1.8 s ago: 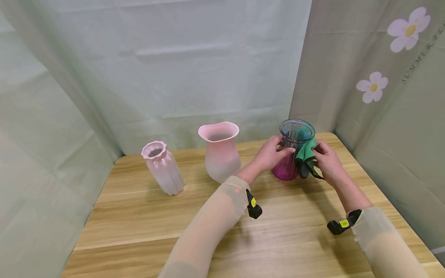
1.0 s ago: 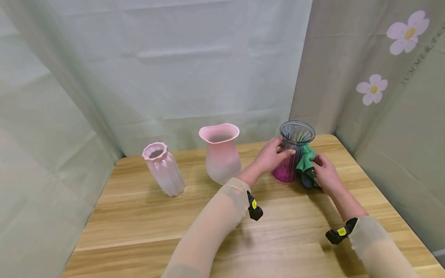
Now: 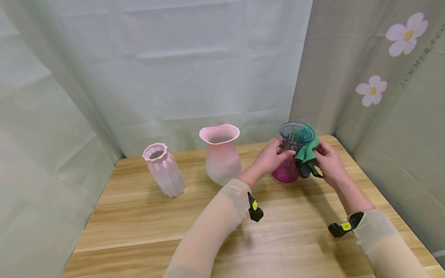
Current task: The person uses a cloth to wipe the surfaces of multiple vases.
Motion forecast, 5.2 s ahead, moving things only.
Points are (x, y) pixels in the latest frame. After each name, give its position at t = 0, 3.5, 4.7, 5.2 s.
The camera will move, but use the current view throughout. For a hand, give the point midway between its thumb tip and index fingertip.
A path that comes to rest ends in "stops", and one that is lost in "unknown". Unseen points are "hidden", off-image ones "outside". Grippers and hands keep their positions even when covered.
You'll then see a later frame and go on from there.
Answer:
green cloth with black trim: (307, 153) (323, 148) (306, 166) (306, 165)
right hand: (301, 146) (323, 143) (301, 158) (302, 159)

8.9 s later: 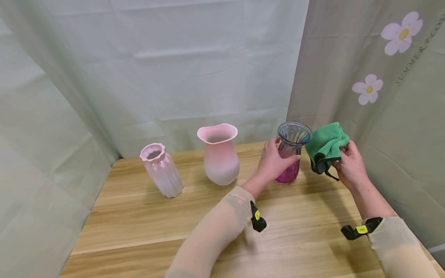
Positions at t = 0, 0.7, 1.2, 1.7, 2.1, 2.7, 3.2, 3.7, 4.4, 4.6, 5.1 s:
green cloth with black trim: (326, 145) (324, 147) (320, 144) (310, 142) (308, 146) (302, 164) (303, 158) (314, 140) (302, 161) (301, 165) (302, 157)
right hand: (329, 142) (327, 143) (321, 140) (306, 136) (301, 140) (297, 161) (300, 152) (311, 136) (298, 156) (297, 163) (299, 154)

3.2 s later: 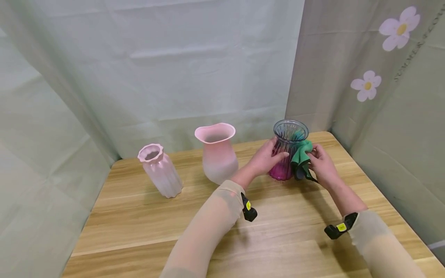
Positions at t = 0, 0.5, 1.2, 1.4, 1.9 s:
green cloth with black trim: (302, 156) (312, 138) (301, 159) (300, 164) (301, 156)
right hand: (298, 151) (309, 134) (296, 154) (296, 161) (297, 153)

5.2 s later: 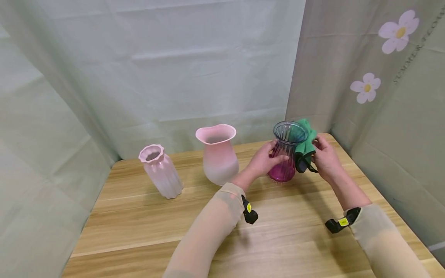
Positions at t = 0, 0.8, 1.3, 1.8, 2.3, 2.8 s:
green cloth with black trim: (306, 144) (301, 164) (305, 153) (311, 139) (300, 157) (300, 164)
right hand: (298, 139) (295, 160) unknown

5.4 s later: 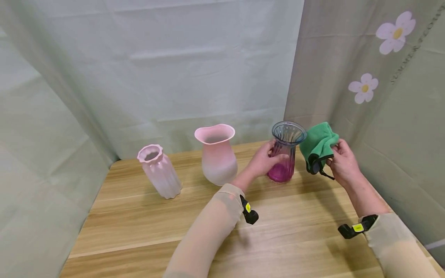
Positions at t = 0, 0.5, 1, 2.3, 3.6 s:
green cloth with black trim: (315, 143) (307, 140) (305, 142) (299, 162) hidden

